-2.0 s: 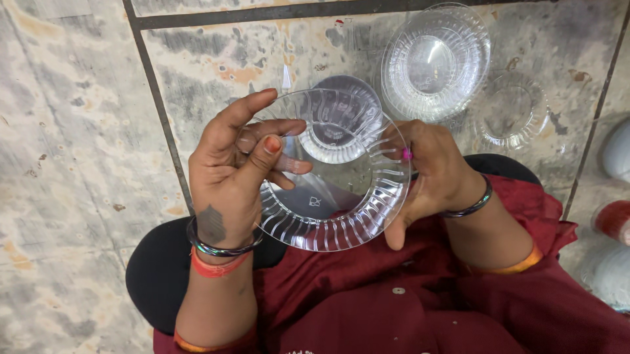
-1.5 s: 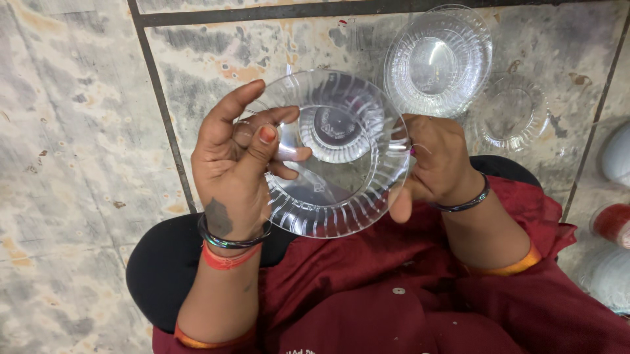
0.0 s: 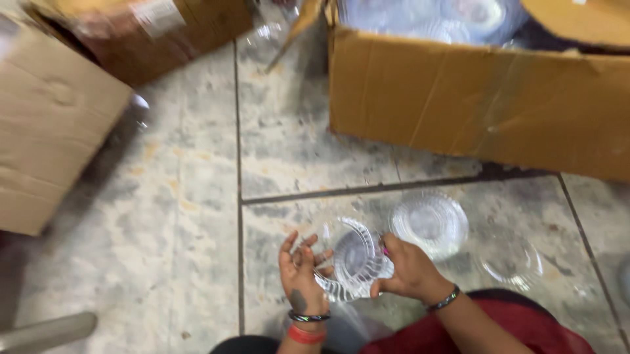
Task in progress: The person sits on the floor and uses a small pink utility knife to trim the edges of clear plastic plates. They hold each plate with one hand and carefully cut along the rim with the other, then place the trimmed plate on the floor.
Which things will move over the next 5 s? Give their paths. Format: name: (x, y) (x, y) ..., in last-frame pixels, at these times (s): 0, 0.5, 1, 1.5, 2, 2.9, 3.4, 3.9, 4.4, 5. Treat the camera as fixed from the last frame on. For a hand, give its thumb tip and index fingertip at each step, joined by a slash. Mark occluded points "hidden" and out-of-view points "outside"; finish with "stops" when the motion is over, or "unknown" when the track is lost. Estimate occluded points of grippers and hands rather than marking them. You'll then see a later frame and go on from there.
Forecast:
pink utility knife: (386, 251) (371, 246) (359, 263) (450, 203) (441, 202) (418, 213) (417, 216) (395, 249) (393, 240) (403, 239)
clear ribbed plastic plate: (340, 258) (329, 245) (323, 230) (413, 216) (421, 221) (424, 224) (424, 225) (428, 222) stops
clear ribbed plastic plate: (362, 258) (362, 258) (362, 258) (362, 258) (357, 259) (359, 260) (361, 259) (368, 270) (355, 250) (367, 272)
left hand: (307, 247)/(294, 233) (302, 247)/(289, 236) (302, 243)/(285, 233) (337, 238)/(319, 223) (320, 245)/(316, 231) (320, 243)/(316, 236) (317, 238)/(318, 231) (333, 251)/(326, 231) (312, 241)/(301, 228) (333, 246)/(329, 225)
right hand: (370, 296)/(384, 246) (356, 266)/(373, 242) (346, 266)/(358, 257) (440, 207)/(442, 197) (426, 198)/(437, 186) (403, 211)/(408, 197) (399, 215)/(404, 199) (378, 249)/(369, 223) (378, 240)/(373, 212) (383, 240)/(377, 229)

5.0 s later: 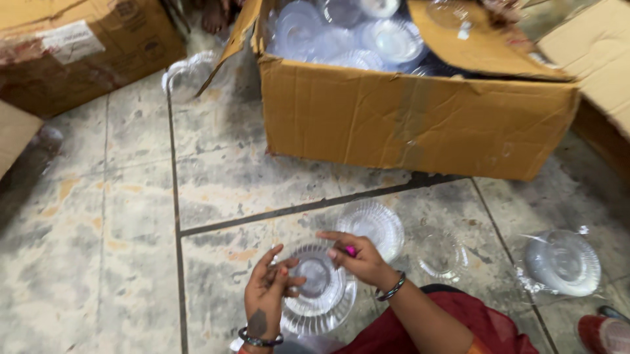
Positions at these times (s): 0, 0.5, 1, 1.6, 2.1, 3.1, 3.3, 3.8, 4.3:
pink utility knife: (349, 251) (365, 262) (372, 268) (365, 265) (354, 261) (346, 303) (347, 301) (350, 304) (346, 294)
clear ribbed plastic plate: (313, 288) (304, 281) (312, 287) (304, 238) (300, 299) (299, 331) (300, 330) (298, 325) (296, 316)
left hand: (282, 267)/(277, 246) (269, 274)/(258, 255) (280, 278)/(265, 266) (275, 286)/(254, 260) (258, 282)/(254, 263) (271, 297)/(276, 282) (272, 295)/(276, 280) (266, 293)/(270, 277) (259, 288)/(262, 274)
right hand: (331, 254)/(325, 245) (372, 236)/(349, 228) (357, 269)/(344, 247) (343, 260)/(341, 247) (356, 256)/(343, 251) outside/(340, 292) outside/(342, 292) outside/(346, 298) outside/(343, 286)

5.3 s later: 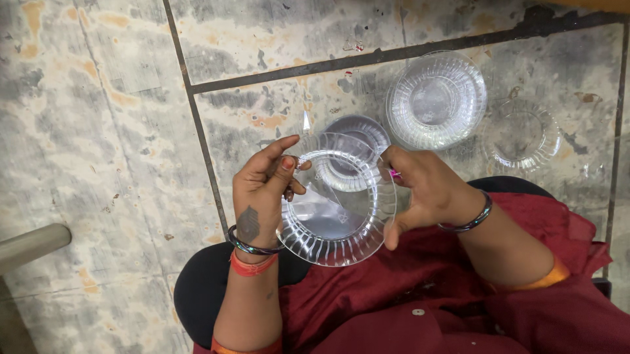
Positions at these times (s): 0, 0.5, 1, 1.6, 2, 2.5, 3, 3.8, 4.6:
pink utility knife: (393, 173) (391, 172) (411, 156) (437, 149) (418, 157) (412, 171) (401, 163) (396, 149) (469, 87)
clear ribbed plastic plate: (333, 200) (327, 181) (340, 197) (308, 145) (330, 179) (334, 188) (320, 164) (316, 146) (436, 102)
left hand: (291, 157)/(293, 139) (277, 151)/(275, 134) (298, 158)/(300, 137) (272, 162)/(228, 133) (292, 177)/(263, 132) (297, 177)/(274, 133) (284, 166)/(248, 128) (289, 158)/(254, 129) (300, 142)/(301, 134)
right hand: (393, 248)/(387, 172) (379, 211)/(391, 162) (393, 175)/(384, 149) (407, 159)/(405, 146) (406, 229)/(411, 157) (400, 238)/(402, 163) (384, 213)/(397, 153) (376, 163)/(385, 147) (445, 79)/(453, 63)

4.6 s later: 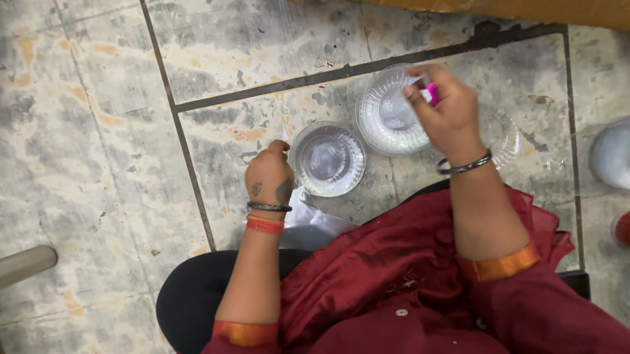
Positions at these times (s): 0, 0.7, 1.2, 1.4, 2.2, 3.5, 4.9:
pink utility knife: (430, 94) (405, 108) (396, 139) (395, 144) (393, 158) (364, 210) (362, 209)
clear ribbed plastic plate: (328, 158) (330, 160) (343, 168) (338, 167) (333, 195) (319, 251) (314, 251)
left hand: (282, 156)/(284, 148) (290, 149)/(290, 152) (302, 155)/(296, 138) (290, 157)/(278, 131) (314, 175)/(316, 148) (313, 214)/(330, 190) (304, 211)/(322, 187)
right hand: (407, 88)/(414, 74) (381, 105)/(385, 92) (369, 140)/(361, 109) (367, 147)/(362, 109) (364, 159)/(359, 150) (400, 288)/(357, 205) (397, 290)/(347, 199)

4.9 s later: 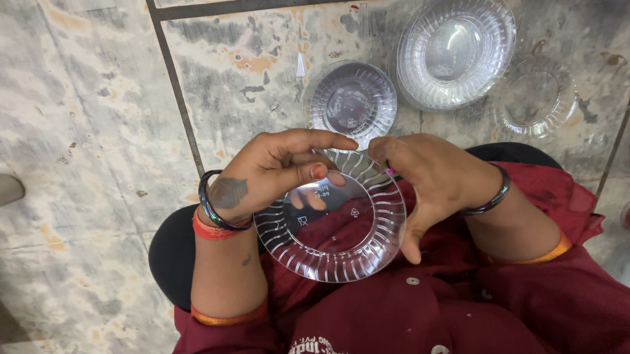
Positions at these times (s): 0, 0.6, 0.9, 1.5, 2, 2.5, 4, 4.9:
pink utility knife: (390, 171) (410, 172) (409, 170) (398, 166) (409, 172) (409, 157) outside (456, 264)
clear ribbed plastic plate: (331, 213) (333, 194) (329, 177) (333, 204) (332, 190) (329, 167) (447, 36) (459, 41)
clear ribbed plastic plate: (352, 104) (352, 104) (352, 104) (352, 104) (352, 104) (352, 104) (338, 90) (390, 205)
left hand: (324, 168)/(346, 140) (316, 149)/(330, 116) (302, 134)/(312, 98) (323, 160)/(340, 129) (310, 146)/(322, 112) (294, 124)/(300, 86) (292, 69)/(288, 66) (358, 188)/(348, 142)
right hand: (418, 262)/(374, 157) (416, 235)/(405, 149) (406, 209)/(414, 158) (415, 251)/(386, 151) (408, 226)/(395, 146) (403, 208)/(400, 132) (478, 8)/outside (437, 253)/(458, 219)

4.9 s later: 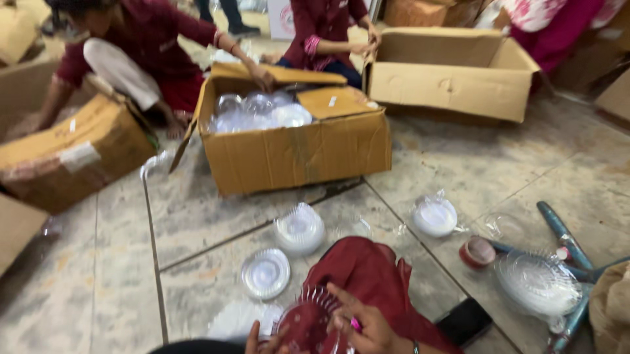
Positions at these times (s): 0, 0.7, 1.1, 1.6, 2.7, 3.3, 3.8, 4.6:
pink utility knife: (355, 324) (365, 310) (351, 280) (351, 296) (346, 286) (336, 275) (337, 276) (330, 269)
clear ribbed plastic plate: (313, 325) (298, 313) (307, 329) (309, 344) (298, 316) (294, 302) (288, 286) (292, 297)
left hand: (289, 324)/(272, 298) (274, 287)/(277, 262) (270, 305)/(272, 278) (286, 310)/(295, 284) (265, 291)/(266, 269) (256, 283)/(251, 264) (248, 281)/(242, 263) (252, 283)/(245, 263)
right hand: (338, 320)/(330, 288) (348, 321)/(344, 274) (352, 285)/(340, 280) outside/(341, 296) (350, 342)/(342, 275) (337, 336)/(337, 267) (328, 307)/(338, 266) (328, 332)/(322, 265)

